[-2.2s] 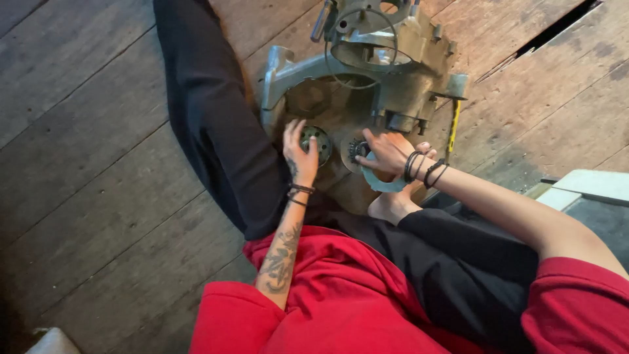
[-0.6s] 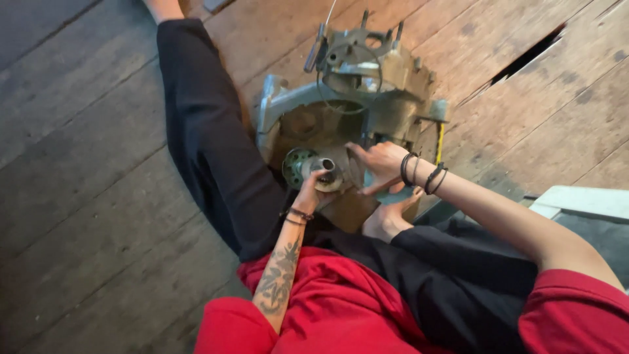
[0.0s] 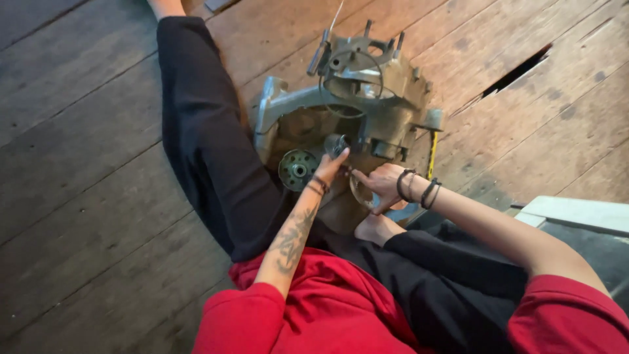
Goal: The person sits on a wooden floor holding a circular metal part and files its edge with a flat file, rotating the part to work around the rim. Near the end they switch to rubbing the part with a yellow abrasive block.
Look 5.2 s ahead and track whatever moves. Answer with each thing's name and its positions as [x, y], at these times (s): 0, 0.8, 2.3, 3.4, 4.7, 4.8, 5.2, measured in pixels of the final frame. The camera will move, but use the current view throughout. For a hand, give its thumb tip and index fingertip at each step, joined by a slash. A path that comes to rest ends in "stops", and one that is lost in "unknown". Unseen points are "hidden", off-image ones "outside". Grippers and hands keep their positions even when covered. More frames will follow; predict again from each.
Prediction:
steel clutch ring plate: hidden [352, 198] [329, 168] [382, 148] [413, 145] [416, 144] [419, 146]
clutch gear hub: [336, 148] [352, 145] stops
tan clutch friction ring: hidden hidden hidden [325, 175] [351, 177] stops
tan clutch friction ring: hidden hidden hidden [314, 170] [338, 176] stops
left hand: [348, 150]/[347, 152] [347, 164]/[323, 138] [321, 173]/[316, 174] [308, 170]/[302, 168] unknown
right hand: [376, 215]/[358, 165] [353, 211]/[352, 199] [338, 167]/[342, 147] [390, 161]/[390, 146] [413, 149]/[412, 143] [415, 149]/[412, 143] [422, 144]/[419, 138]

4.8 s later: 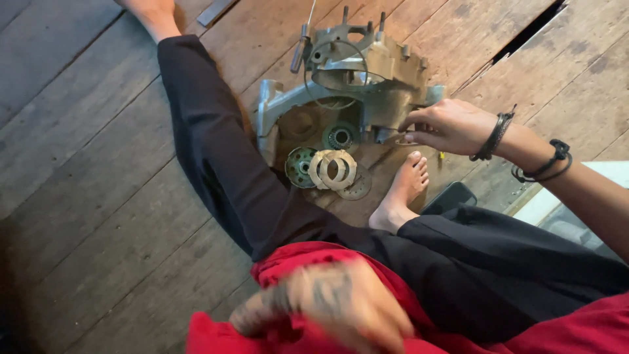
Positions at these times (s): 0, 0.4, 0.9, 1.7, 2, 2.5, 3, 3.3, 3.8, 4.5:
steel clutch ring plate: [413, 136] [414, 137] [405, 129] [407, 140] [380, 134] [415, 168] [432, 196] [425, 209] [411, 182] [411, 206]
small file with blue handle: [304, 37] [304, 37] [304, 37] [263, 119] [375, 131] [422, 121] [428, 186] [492, 106] [527, 158] [613, 287]
right hand: [411, 140]/[409, 134] [416, 134]/[414, 129] [415, 121]/[416, 121] [419, 126]/[410, 108] [432, 106]/[428, 59] [460, 114]/[424, 69] [448, 140]/[439, 94] [471, 98]/[472, 85] [541, 145]/[500, 157] [457, 218]/[454, 192]

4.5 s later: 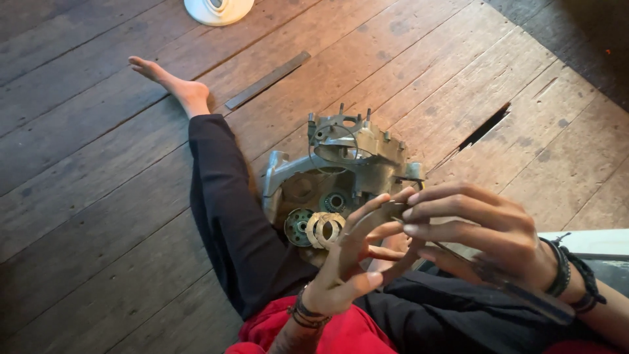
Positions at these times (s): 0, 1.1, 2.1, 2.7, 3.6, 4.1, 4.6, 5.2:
small file with blue handle: [486, 272] [493, 268] [489, 269] [488, 269] [499, 266] [480, 269] [475, 272] [485, 280]
left hand: [377, 277]/[384, 198] [375, 256]/[390, 201] [372, 250]/[387, 208] [372, 250]/[385, 206] [369, 260]/[387, 213] [369, 256]/[383, 209] [381, 263]/[384, 207] [384, 254]/[398, 219]
right hand: [415, 255]/[408, 233] [425, 240]/[423, 229] [426, 244]/[418, 228] [427, 241]/[422, 227] [441, 253]/[426, 230] [423, 249]/[417, 235] [417, 243]/[420, 234] [415, 247]/[412, 241]

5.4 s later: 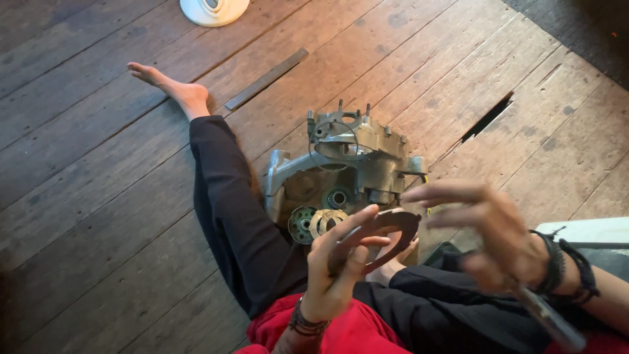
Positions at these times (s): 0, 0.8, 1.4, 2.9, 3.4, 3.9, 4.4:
steel clutch ring plate: [375, 243] [371, 245] [370, 243] [373, 242] [390, 250] stops
small file with blue handle: [526, 300] [569, 309] [511, 238] [482, 261] [495, 261] stops
left hand: [366, 249]/[371, 209] [360, 247]/[364, 209] [357, 244]/[362, 206] [367, 250]/[379, 213] [385, 275]/[396, 218] [394, 278]/[397, 212] [386, 274]/[398, 210]
right hand: [462, 258]/[429, 230] [474, 245]/[410, 217] [432, 200]/[436, 205] [424, 257]/[424, 247] [435, 252]/[422, 239] [432, 249]/[430, 236] [440, 249]/[430, 239]

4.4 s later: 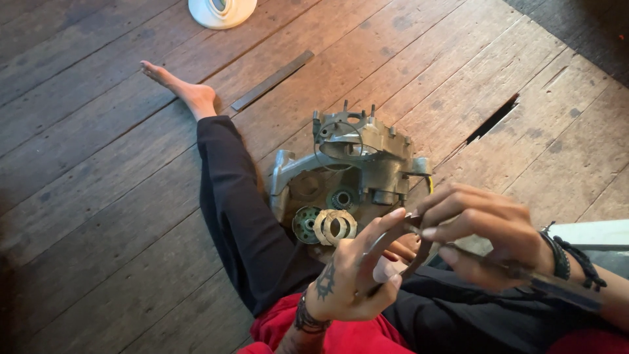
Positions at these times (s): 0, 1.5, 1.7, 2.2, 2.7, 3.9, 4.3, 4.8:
small file with blue handle: [506, 267] [507, 268] [503, 264] [515, 263] [520, 264] [510, 263] [494, 259] [498, 259]
right hand: [446, 250]/[436, 240] [437, 257]/[432, 243] [433, 252]/[428, 240] [434, 249]/[428, 236] [434, 243]/[432, 233] [426, 241]/[422, 227] [426, 243]/[422, 229] [426, 244]/[421, 233]

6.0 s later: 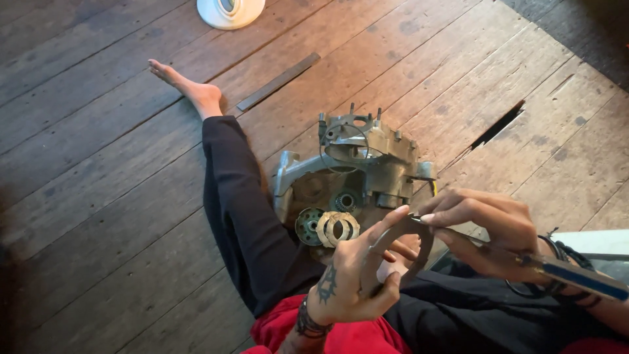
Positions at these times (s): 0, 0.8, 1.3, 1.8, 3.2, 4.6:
small file with blue handle: [519, 258] [516, 258] [517, 264] [517, 264] [500, 246] [484, 275]
left hand: [391, 275]/[405, 209] [387, 275]/[405, 213] [387, 273]/[406, 212] [387, 273]/[405, 212] [393, 276]/[417, 220] [353, 242]/[419, 209]
right hand: [434, 239]/[433, 228] [434, 241]/[434, 231] [434, 247]/[438, 237] [434, 242]/[435, 230] [429, 230]/[426, 225] [428, 259]/[425, 243]

